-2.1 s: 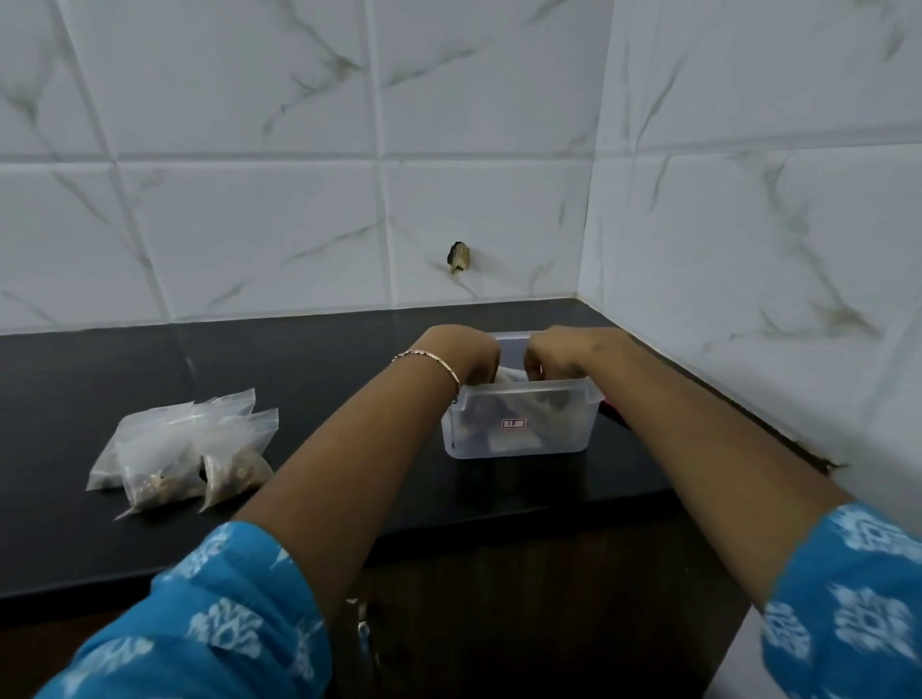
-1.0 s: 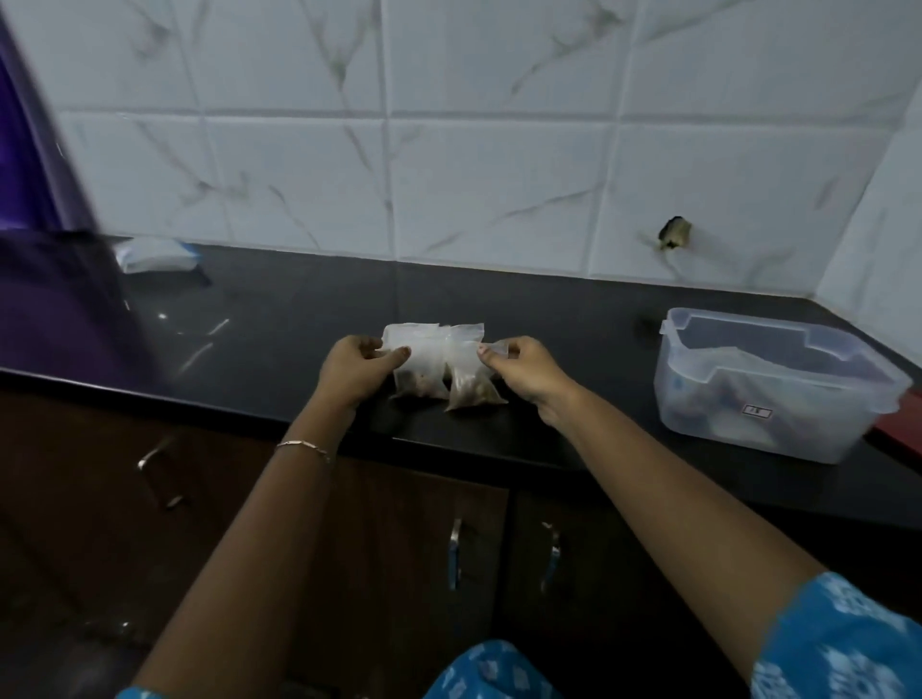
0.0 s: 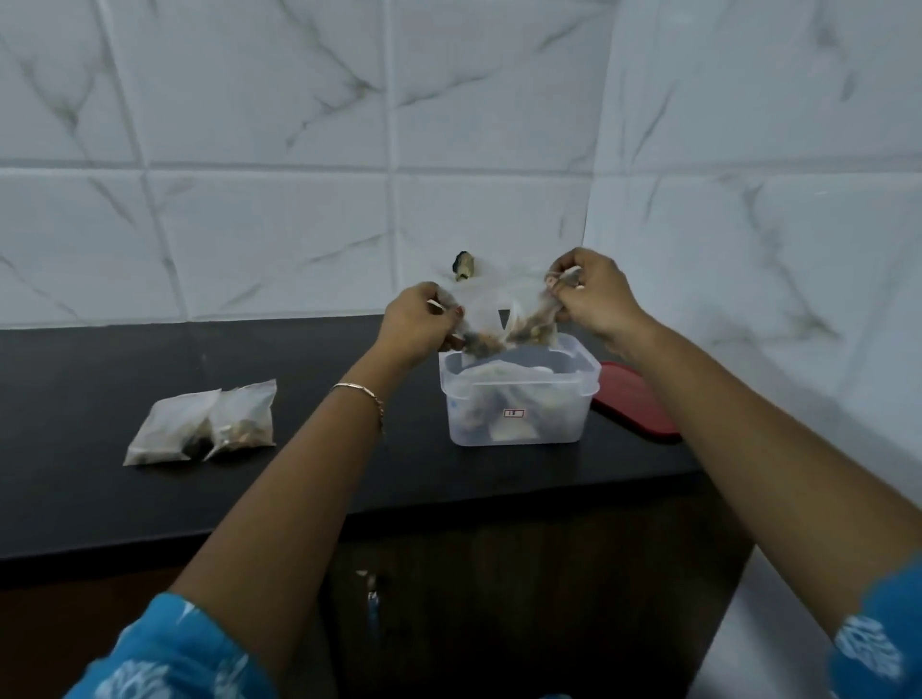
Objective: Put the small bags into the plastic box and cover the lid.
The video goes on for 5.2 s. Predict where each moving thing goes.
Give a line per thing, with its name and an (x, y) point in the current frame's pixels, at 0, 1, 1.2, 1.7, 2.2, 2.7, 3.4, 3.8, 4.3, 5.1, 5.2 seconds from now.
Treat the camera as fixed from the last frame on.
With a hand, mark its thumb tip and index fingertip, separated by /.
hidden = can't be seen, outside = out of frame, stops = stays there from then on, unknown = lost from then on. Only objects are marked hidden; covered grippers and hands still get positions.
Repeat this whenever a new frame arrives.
small clear bag of nuts: (473, 317) (495, 392) hidden hidden hidden hidden hidden hidden hidden hidden hidden
small clear bag of nuts: (532, 307) (541, 394) hidden hidden hidden hidden hidden hidden hidden hidden hidden
small clear bag of nuts: (170, 428) (170, 428) (170, 428) (164, 427) (143, 400) (354, 313) (504, 370) (503, 374) (498, 382) hidden hidden
small clear bag of nuts: (242, 418) (242, 418) (242, 418) (234, 417) (240, 393) (420, 294) (543, 368) (549, 370) (538, 380) hidden hidden
left hand: (458, 311)/(452, 311) (481, 336)/(469, 312) (371, 311)/(361, 302) (172, 401)/(154, 445) (146, 388)/(136, 396) (354, 310)/(338, 302) (483, 367)/(495, 344) (505, 350)/(493, 337) (501, 352)/(495, 348) (181, 405)/(149, 422) (185, 408)/(159, 420)
right hand: (557, 285)/(547, 281) (512, 334)/(511, 324) (437, 297)/(435, 280) (257, 391)/(286, 388) (272, 375)/(276, 368) (449, 268)/(449, 247) (547, 355)/(541, 342) (547, 350)/(545, 330) (534, 371)/(530, 363) (245, 422)/(270, 390) (243, 426)/(265, 392)

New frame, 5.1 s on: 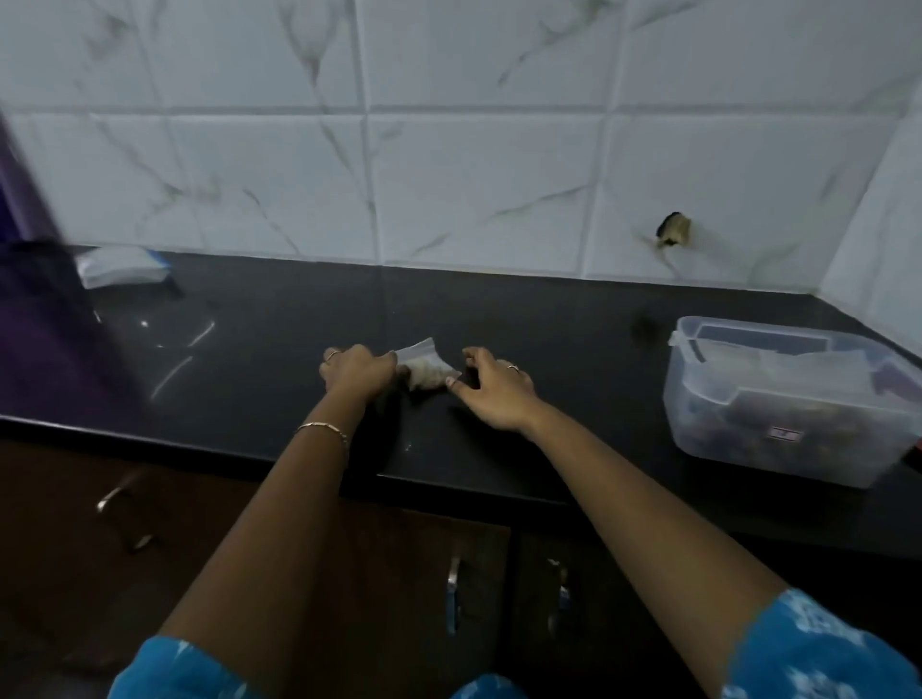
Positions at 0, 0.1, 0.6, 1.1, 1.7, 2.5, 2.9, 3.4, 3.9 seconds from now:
small clear bag of nuts: (422, 366) (424, 368) (477, 307) (754, 273) (795, 368) hidden hidden hidden hidden
clear plastic box: (792, 402) (792, 402) (792, 402) (792, 402) (792, 402) (792, 402) (788, 405) (755, 400) (650, 382)
red plastic lid: outside outside outside outside outside outside outside outside (751, 303)
left hand: (389, 349)/(359, 359) (391, 352)/(366, 358) (449, 280)/(447, 282) (717, 266)/(688, 252) (790, 382)/(756, 349) (754, 333)/(697, 294) (690, 361)/(706, 351) (657, 358)/(684, 345) (566, 336)/(587, 322)
right hand: (446, 377)/(466, 348) (442, 381)/(460, 348) (485, 303)/(500, 262) (760, 264)/(785, 199) (802, 374)/(792, 342) (921, 476)/outside outside outside (791, 257)/(797, 264)

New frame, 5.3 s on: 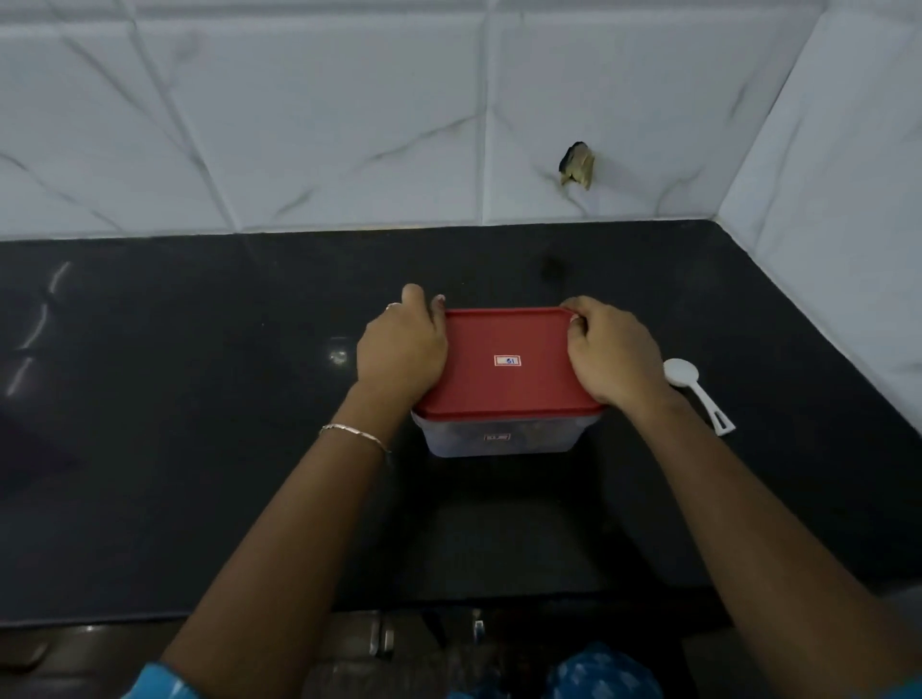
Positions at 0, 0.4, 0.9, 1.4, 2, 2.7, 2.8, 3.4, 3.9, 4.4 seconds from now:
clear plastic box: (506, 406) (506, 406) (505, 408) (507, 402) (503, 376) (494, 304) stops
red plastic lid: (507, 362) (507, 363) (507, 366) (509, 362) (505, 340) (495, 274) stops
white plastic measuring spoon: (697, 393) (697, 393) (697, 393) (697, 393) (697, 393) (697, 393) (697, 393) (693, 393) (604, 335) (605, 334)
left hand: (437, 295)/(419, 313) (493, 295)/(466, 326) (499, 286)/(480, 309) (504, 286)/(480, 292) (454, 400)/(453, 352) (454, 330)/(475, 291) (457, 330)/(476, 289) (490, 314)/(483, 282) stops
right hand: (577, 311)/(560, 300) (518, 285)/(539, 325) (517, 288)/(532, 312) (542, 268)/(545, 287) (578, 392)/(573, 361) (522, 320)/(509, 288) (523, 322)/(507, 288) (685, 411)/(703, 407) (612, 346)/(612, 341) (617, 340)/(617, 348)

